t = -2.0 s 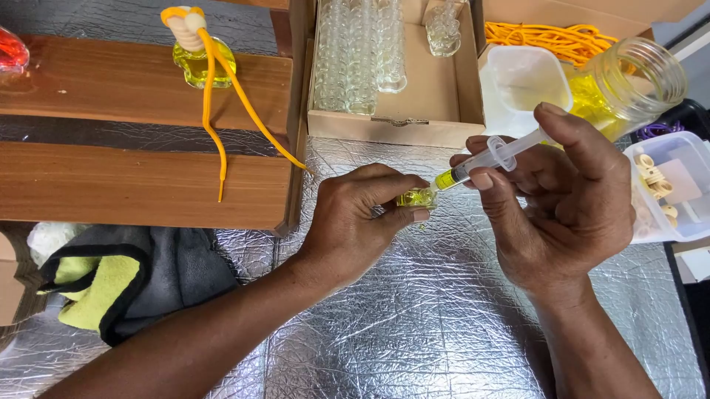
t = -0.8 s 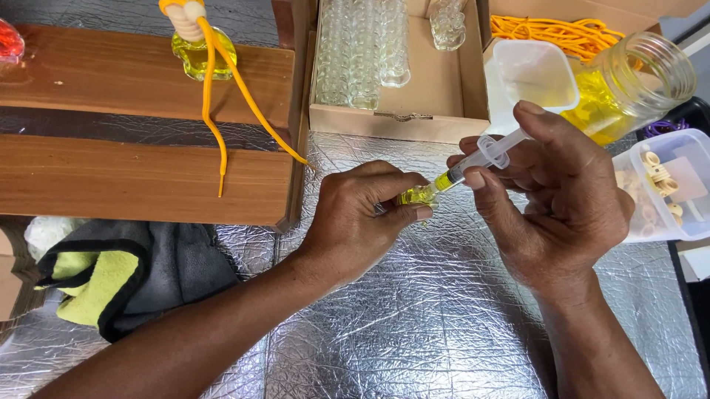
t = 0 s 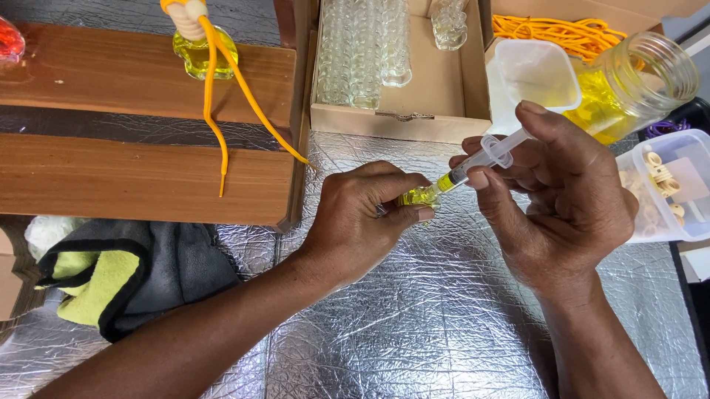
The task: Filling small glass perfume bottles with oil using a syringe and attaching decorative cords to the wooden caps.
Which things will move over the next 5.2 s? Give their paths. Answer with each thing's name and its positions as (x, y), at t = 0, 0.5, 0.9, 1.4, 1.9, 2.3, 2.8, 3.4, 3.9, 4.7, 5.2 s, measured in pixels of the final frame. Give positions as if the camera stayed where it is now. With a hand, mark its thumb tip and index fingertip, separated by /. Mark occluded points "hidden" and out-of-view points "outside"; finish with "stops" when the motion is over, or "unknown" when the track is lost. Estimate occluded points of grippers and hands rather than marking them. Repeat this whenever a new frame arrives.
clear plastic syringe: (481, 158) (481, 158) (482, 158) (481, 158) (481, 158) (481, 157) (481, 158) (479, 159) (477, 159) (475, 162) (518, 136)
right hand: (476, 171)/(533, 115) (475, 172)/(529, 118) (475, 171)/(529, 117) (473, 172)/(528, 121) (476, 171)/(529, 116) (475, 168)/(527, 118) (476, 169)/(524, 120) (477, 168)/(521, 119) (477, 167)/(518, 120) (479, 170)/(515, 128) (530, 137)/(584, 78)

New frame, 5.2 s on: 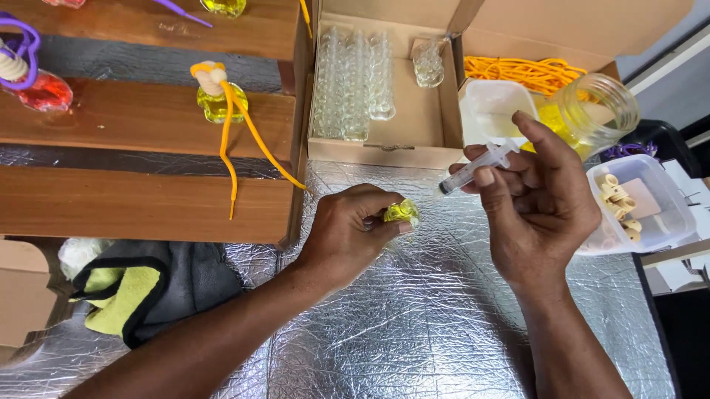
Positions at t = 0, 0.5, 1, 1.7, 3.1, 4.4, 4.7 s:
clear plastic syringe: (477, 167) (513, 149) (626, 115) (681, 68) hidden hidden (622, 84)
small glass perfume bottle: (401, 213) (372, 197) (380, 206) stops
left hand: (411, 229)/(409, 204) (382, 210)/(377, 181) (389, 191)/(410, 157) (608, 107)/(609, 79) (580, 106)/(575, 101) (582, 112)/(576, 104) (601, 98)/(594, 99)
right hand: (486, 169)/(524, 123) (519, 147)/(553, 120) (644, 101)/(686, 83) (697, 59)/(709, 47) (601, 104)/(600, 94) (624, 90)/(619, 86) (623, 99)/(634, 69)

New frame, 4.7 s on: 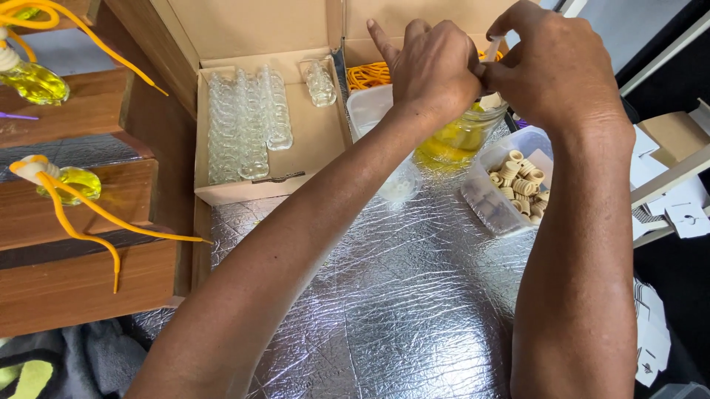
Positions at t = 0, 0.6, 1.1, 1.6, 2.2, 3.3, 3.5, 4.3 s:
clear plastic syringe: (489, 61) (509, 60) (542, 18) (343, 159) (326, 200) (319, 205) stops
small glass perfume bottle: (275, 237) (275, 237) (277, 232) (298, 243) (302, 256) stops
left hand: (478, 78)/(471, 80) (344, 161)/(332, 134) (289, 248)/(274, 229) (308, 259)/(304, 229) (314, 268)/(308, 245) (312, 269)/(308, 249) stops
right hand: (491, 75)/(494, 44) (504, 44)/(510, 24) outside/(558, 9) (347, 143)/(375, 103) (326, 196)/(351, 152) (318, 203)/(340, 161) (316, 207)/(338, 162) (314, 218)/(336, 164)

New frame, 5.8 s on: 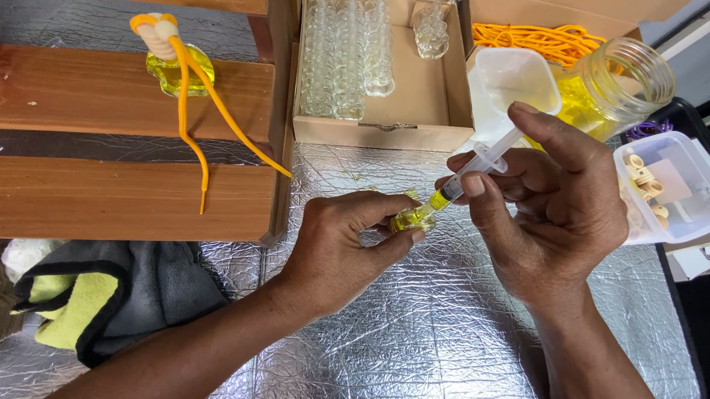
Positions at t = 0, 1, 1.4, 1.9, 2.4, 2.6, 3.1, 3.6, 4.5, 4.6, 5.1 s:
clear plastic syringe: (475, 167) (476, 170) (490, 170) (477, 172) (473, 176) stops
right hand: (472, 176)/(525, 120) (474, 178)/(523, 123) (498, 173)/(552, 118) (478, 180)/(532, 127) (471, 190)/(521, 139) (470, 188)/(521, 137) (470, 185)/(520, 138) (469, 187)/(520, 139) (474, 193)/(523, 144) stops

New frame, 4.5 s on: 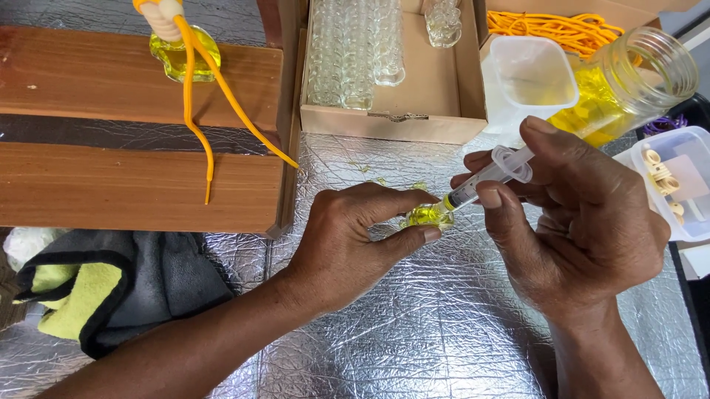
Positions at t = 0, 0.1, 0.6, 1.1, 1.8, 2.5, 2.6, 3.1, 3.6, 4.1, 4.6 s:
clear plastic syringe: (490, 174) (489, 174) (488, 172) (487, 172) (486, 173) (486, 172) (486, 172) (480, 172) (523, 137) (501, 144) (503, 141)
small glass perfume bottle: (428, 217) (429, 219) (428, 215) (428, 215) (429, 215) (429, 214) (429, 214) (428, 215) (399, 189) (382, 186) (381, 187)
left hand: (438, 233)/(438, 200) (436, 234)/(436, 202) (436, 232)/(436, 202) (436, 232)/(438, 203) (436, 231)/(438, 205) (435, 232)/(437, 203) (436, 231)/(438, 203) (436, 231)/(438, 206) (402, 200)/(398, 173) (380, 203)/(382, 174) (382, 204)/(381, 178)
right hand: (489, 188)/(544, 137) (489, 186)/(545, 134) (490, 184)/(541, 132) (487, 180)/(537, 131) (486, 177)/(535, 129) (489, 176)/(535, 128) (488, 177)/(536, 127) (486, 177)/(525, 129) (536, 132)/(602, 80) (509, 135)/(550, 92) (513, 129)/(551, 85)

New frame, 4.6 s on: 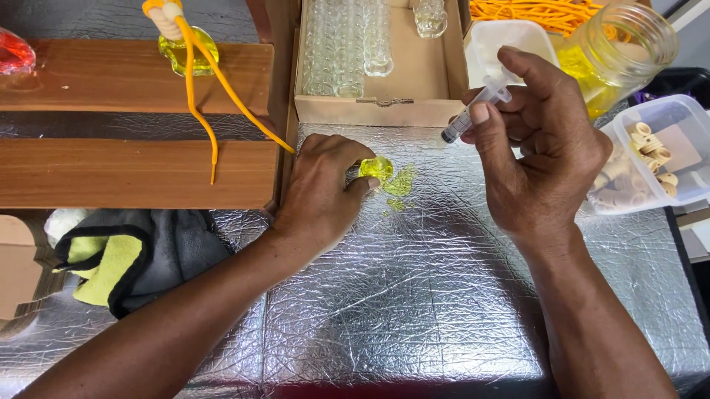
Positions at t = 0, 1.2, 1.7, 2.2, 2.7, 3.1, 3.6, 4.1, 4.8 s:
clear plastic syringe: (474, 112) (473, 110) (478, 108) (603, 49) (679, 9) (661, 18) (637, 28) (641, 26) (645, 25)
left hand: (376, 186)/(375, 161) (392, 173)/(383, 153) (381, 193)/(382, 153) (430, 179)/(428, 137) (572, 111)/(581, 101) (601, 36)/(616, 29) (608, 38)/(604, 26) (608, 35)/(601, 23) (607, 42)/(606, 43)
right hand: (482, 100)/(512, 57) (480, 100)/(506, 61) (485, 95)/(509, 58) (616, 40)/outside outside (650, 24)/(686, 8) (649, 41)/(639, 22) (653, 37)/(637, 34) (647, 38)/(647, 14)

